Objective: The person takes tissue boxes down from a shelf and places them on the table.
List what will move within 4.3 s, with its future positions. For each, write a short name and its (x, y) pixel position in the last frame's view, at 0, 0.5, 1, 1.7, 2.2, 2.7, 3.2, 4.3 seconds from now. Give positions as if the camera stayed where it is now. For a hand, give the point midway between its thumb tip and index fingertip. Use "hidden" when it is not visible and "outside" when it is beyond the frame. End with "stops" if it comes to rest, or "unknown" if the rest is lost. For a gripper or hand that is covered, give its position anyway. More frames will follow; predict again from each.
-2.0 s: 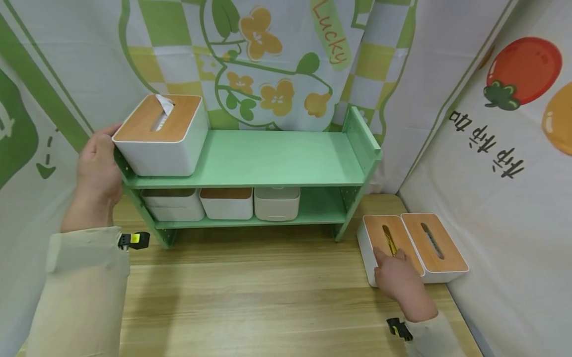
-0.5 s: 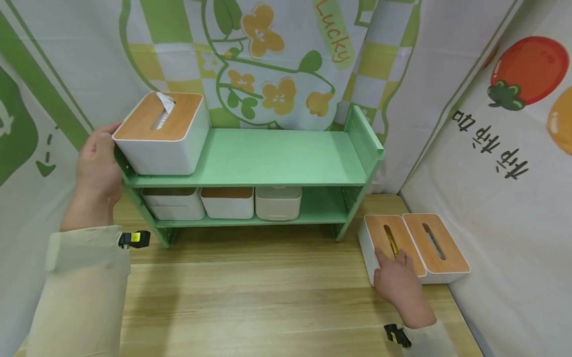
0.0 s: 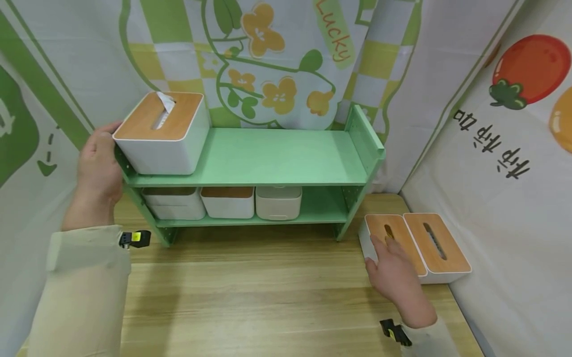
wood-lidded tissue box with white tissue: (163, 132) (163, 132) (163, 132) (163, 132) (163, 132) (163, 132) (164, 132) (175, 138)
right hand: (360, 246) (331, 228) (301, 195) (245, 164) (203, 157) (176, 160) (166, 155) (173, 155)

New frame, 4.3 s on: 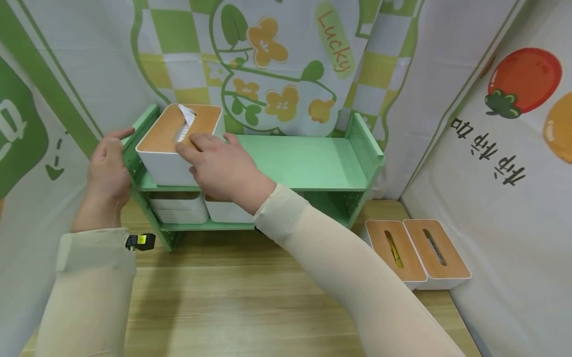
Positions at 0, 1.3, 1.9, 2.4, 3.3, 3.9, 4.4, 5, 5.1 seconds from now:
wood-lidded tissue box with white tissue: (181, 143) (207, 145) (219, 146) (230, 146) (273, 146) (288, 146) (299, 148) (310, 148) (312, 148)
right hand: (180, 160) (198, 160) (206, 159) (215, 164) (260, 158) (275, 158) (285, 159) unknown

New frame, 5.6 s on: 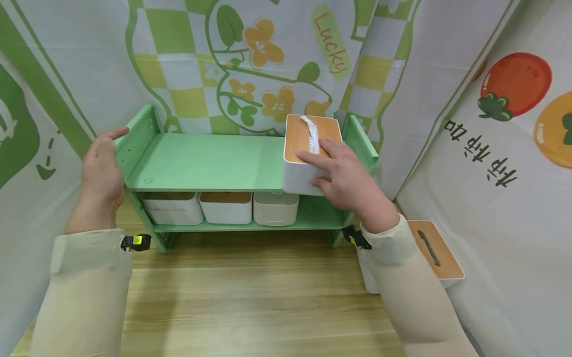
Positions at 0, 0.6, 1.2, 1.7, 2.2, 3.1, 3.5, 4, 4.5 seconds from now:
wood-lidded tissue box with white tissue: (313, 154) (320, 160) (322, 162) (324, 162) (323, 163) (327, 166) (328, 168) (327, 175) (324, 189)
right hand: (298, 168) (306, 176) (309, 172) (342, 162) (345, 165) (346, 167) (345, 165) (345, 174) (344, 188)

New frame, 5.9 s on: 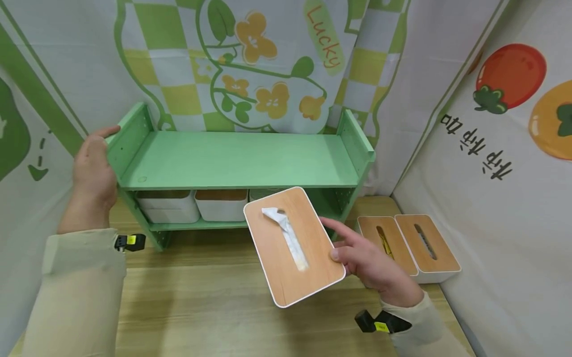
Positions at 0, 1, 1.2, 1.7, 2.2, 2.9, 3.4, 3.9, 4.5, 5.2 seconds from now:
wood-lidded tissue box with white tissue: (294, 247) (274, 274) (272, 277) (272, 277) (269, 275) (272, 275) (278, 272) (301, 263) (311, 261) (311, 261)
right hand: (315, 235) (292, 258) (290, 262) (285, 266) (283, 266) (274, 276) (274, 290) (295, 280) (317, 243) (360, 138)

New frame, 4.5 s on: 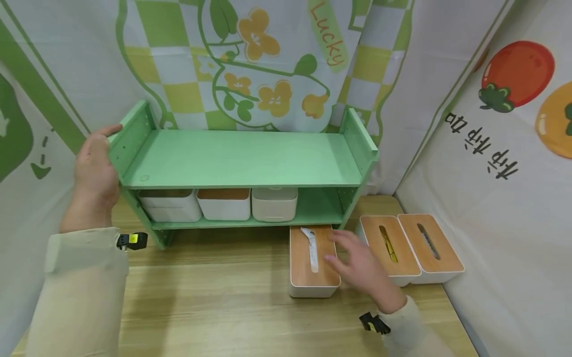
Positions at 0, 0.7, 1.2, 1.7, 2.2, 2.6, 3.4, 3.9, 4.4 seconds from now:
green two-tier shelf: (250, 171) (250, 171) (250, 171) (258, 171) (267, 172) stops
left hand: (108, 131) (109, 131) (111, 131) (123, 131) (136, 130) (141, 131) (197, 205) (292, 278) (306, 276)
right hand: (319, 243) (364, 136) (361, 138) (371, 139) (379, 140) stops

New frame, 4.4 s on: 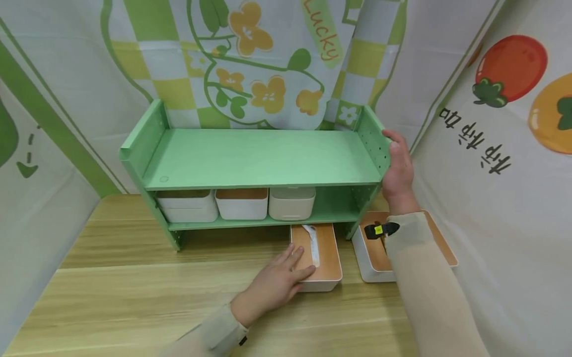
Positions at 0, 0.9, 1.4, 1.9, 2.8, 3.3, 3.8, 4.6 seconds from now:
wood-lidded tissue box with white tissue: (316, 257) (338, 259) stops
left hand: (302, 274) (327, 276) (328, 275) (319, 268) (238, 207) (288, 215) (303, 204) (304, 206)

